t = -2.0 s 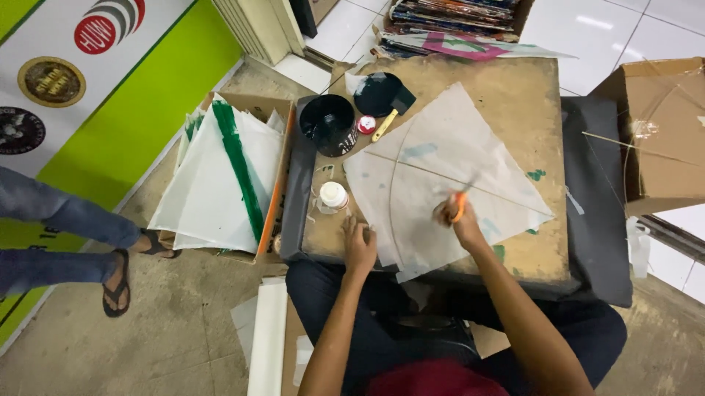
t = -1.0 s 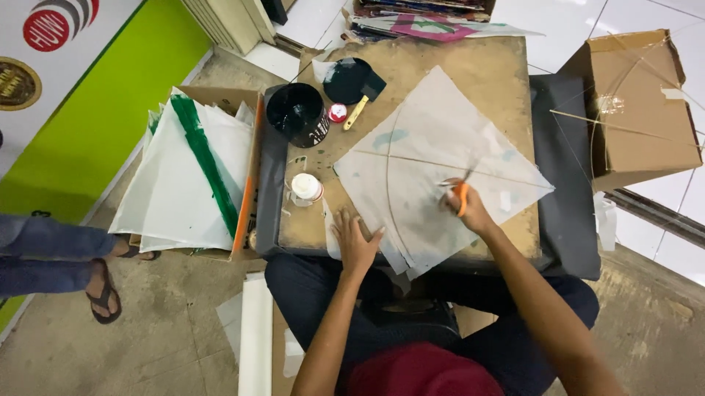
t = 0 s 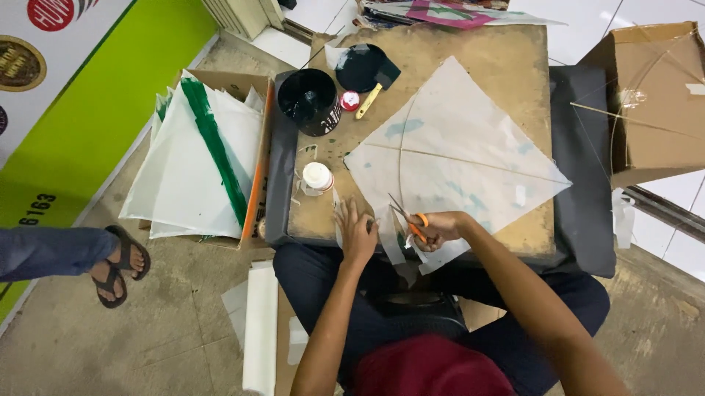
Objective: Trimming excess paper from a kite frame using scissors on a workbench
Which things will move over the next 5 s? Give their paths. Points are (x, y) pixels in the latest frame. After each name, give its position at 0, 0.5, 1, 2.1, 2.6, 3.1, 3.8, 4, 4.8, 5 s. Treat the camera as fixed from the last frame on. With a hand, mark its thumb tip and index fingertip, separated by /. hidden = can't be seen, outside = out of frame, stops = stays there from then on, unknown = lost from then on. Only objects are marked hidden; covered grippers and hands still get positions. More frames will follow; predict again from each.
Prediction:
orange-handled scissors: (411, 221) (411, 220) (404, 217) (397, 213) (397, 211) (393, 210) stops
left hand: (377, 221)/(372, 222) (378, 212)/(374, 217) (378, 213)/(373, 218) (376, 214)/(372, 217) (369, 205)/(365, 208) (371, 206)/(363, 211) (373, 214)/(367, 219) (374, 214)/(367, 220) (371, 216)/(365, 219) (371, 214)/(362, 215)
right hand: (401, 215)/(415, 242) (403, 215)/(415, 241) (391, 213)/(408, 233) (388, 219)/(399, 234) (386, 207)/(400, 230) (383, 206)/(395, 226) (379, 210)/(391, 226) (377, 211)/(391, 226) (378, 219)/(391, 229) (381, 222)/(394, 231)

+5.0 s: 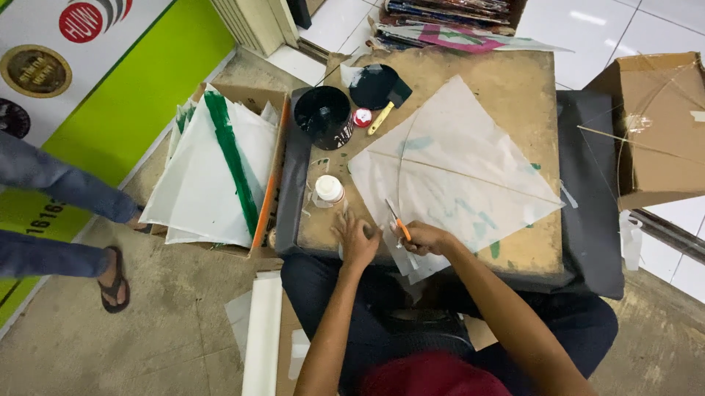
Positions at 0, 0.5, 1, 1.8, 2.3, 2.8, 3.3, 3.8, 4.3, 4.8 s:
orange-handled scissors: (400, 223) (404, 231) (402, 233) (400, 234) (403, 235) (400, 234) (398, 233) (413, 246) (473, 205) (484, 201)
left hand: (381, 227)/(371, 228) (393, 235)/(370, 209) (390, 239)/(368, 210) (389, 239)/(364, 211) (391, 236)/(369, 207) (392, 236)/(364, 207) (389, 235)/(363, 208) (393, 227)/(371, 205) (393, 232)/(372, 205) (410, 232)/(389, 204)
right hand: (390, 236)/(403, 245) (393, 240)/(410, 252) (388, 239)/(411, 253) (385, 242)/(406, 252) (390, 243)/(409, 253) (388, 244)/(407, 254) (387, 244)/(405, 251) (399, 254)/(420, 266) (453, 202)/(456, 194) (467, 196)/(475, 187)

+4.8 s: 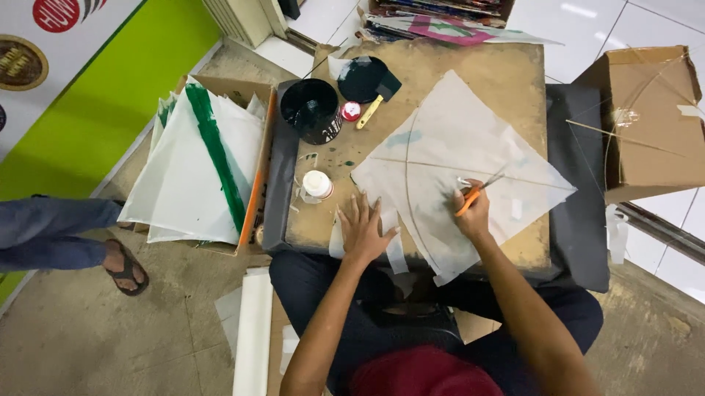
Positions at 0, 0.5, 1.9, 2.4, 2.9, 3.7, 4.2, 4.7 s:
orange-handled scissors: (475, 195) (436, 227) (403, 222) (397, 218) (395, 218) (392, 220) (400, 223) (399, 220)
left hand: (400, 226)/(379, 198) (387, 220)/(380, 222) (376, 239)/(367, 226) (376, 212)/(362, 210) (373, 215)/(353, 198) (380, 224)/(363, 200) (385, 215)/(368, 192) (384, 224)/(367, 197)
right hand: (457, 190)/(465, 181) (423, 223)/(433, 245) (394, 216)/(402, 239) (385, 220)/(404, 236) (382, 228)/(402, 237) (381, 227)/(398, 239) (391, 231)/(403, 243) (388, 228)/(403, 243)

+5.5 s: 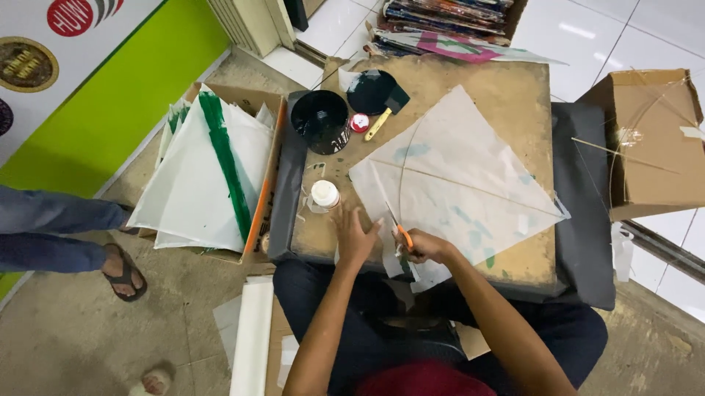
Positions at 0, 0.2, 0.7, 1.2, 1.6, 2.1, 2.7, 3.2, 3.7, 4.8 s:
orange-handled scissors: (401, 230) (398, 229) (397, 226) (393, 227) (389, 222) (388, 224) (385, 221) (384, 223) (383, 222) (414, 232)
white paper kite with bamboo frame: (455, 185) (452, 186) (451, 186) (450, 187) (449, 186) (448, 187) (443, 185) (441, 187) (440, 188) (434, 188)
left hand: (382, 216)/(362, 203) (381, 223)/(367, 225) (378, 216)/(365, 217) (373, 219)/(364, 214) (373, 217)/(363, 212) (372, 219)/(361, 213) (373, 221)/(361, 214) (373, 224)/(366, 219) (374, 227)/(366, 219) (364, 226)/(351, 220)
right hand: (389, 235)/(405, 252) (387, 234)/(403, 249) (388, 222)/(402, 245) (384, 223)/(393, 244) (377, 227)/(392, 242) (377, 230)/(391, 242) (373, 229)/(391, 239) (371, 230)/(390, 240) (369, 228)/(387, 238) (414, 245)/(414, 248)

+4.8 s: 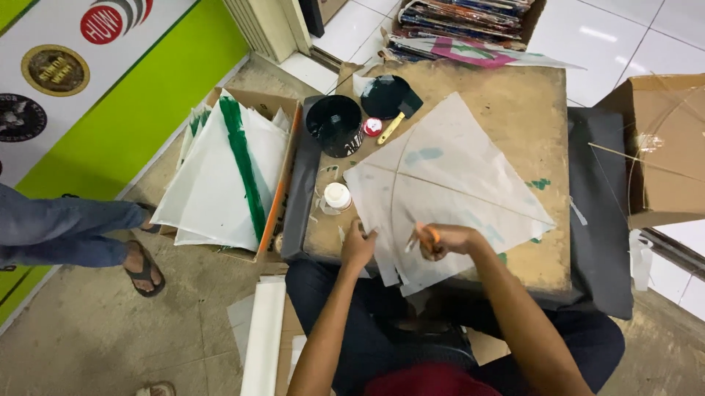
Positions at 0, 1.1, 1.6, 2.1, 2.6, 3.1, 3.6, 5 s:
orange-handled scissors: (425, 235) (534, 225) (534, 229) (473, 232) (451, 214) (448, 211) stops
white paper kite with bamboo frame: (446, 192) (509, 202) (520, 205) stops
left hand: (376, 229)/(363, 222) (422, 233)/(403, 221) (439, 242)/(421, 227) (424, 231)/(412, 215) (424, 236)/(418, 220) (420, 237)/(414, 222) (426, 214)/(416, 197) (431, 219)/(424, 200)
right hand: (426, 248)/(425, 251) (514, 216)/(526, 209) (511, 224)/(520, 217) (468, 220)/(465, 247) (446, 202)/(446, 231) (436, 204)/(446, 227) (434, 213)/(443, 229) (436, 213)/(442, 229)

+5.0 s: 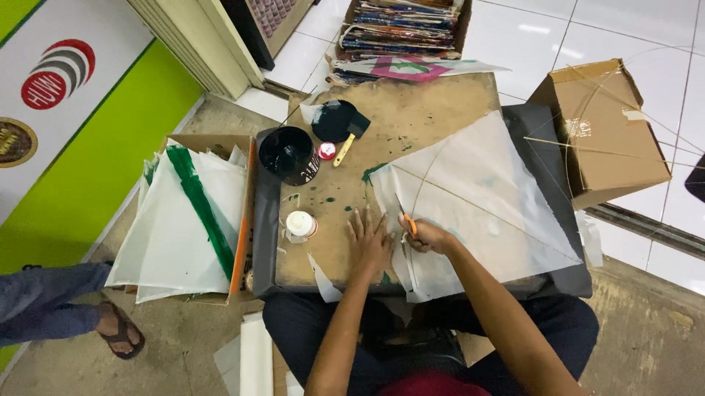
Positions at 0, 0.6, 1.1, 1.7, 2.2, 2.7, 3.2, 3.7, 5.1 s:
orange-handled scissors: (409, 221) (404, 221) (404, 220) (400, 218) (399, 216) (400, 215) (399, 216) (399, 215) (394, 211)
left hand: (394, 231)/(386, 214) (391, 236)/(386, 216) (392, 236)/(384, 216) (391, 239)/(384, 219) (388, 238)/(380, 224) (388, 217)/(375, 199) (384, 221)/(373, 200) (384, 223)/(372, 201) (380, 227)/(371, 203)
right hand: (399, 224)/(408, 239) (392, 225)/(399, 238) (390, 225)/(400, 237) (387, 218)/(398, 233) (388, 220)/(400, 233) (387, 215)/(400, 232) (385, 213)/(400, 230) (384, 215)/(401, 230) (381, 210)/(399, 225)

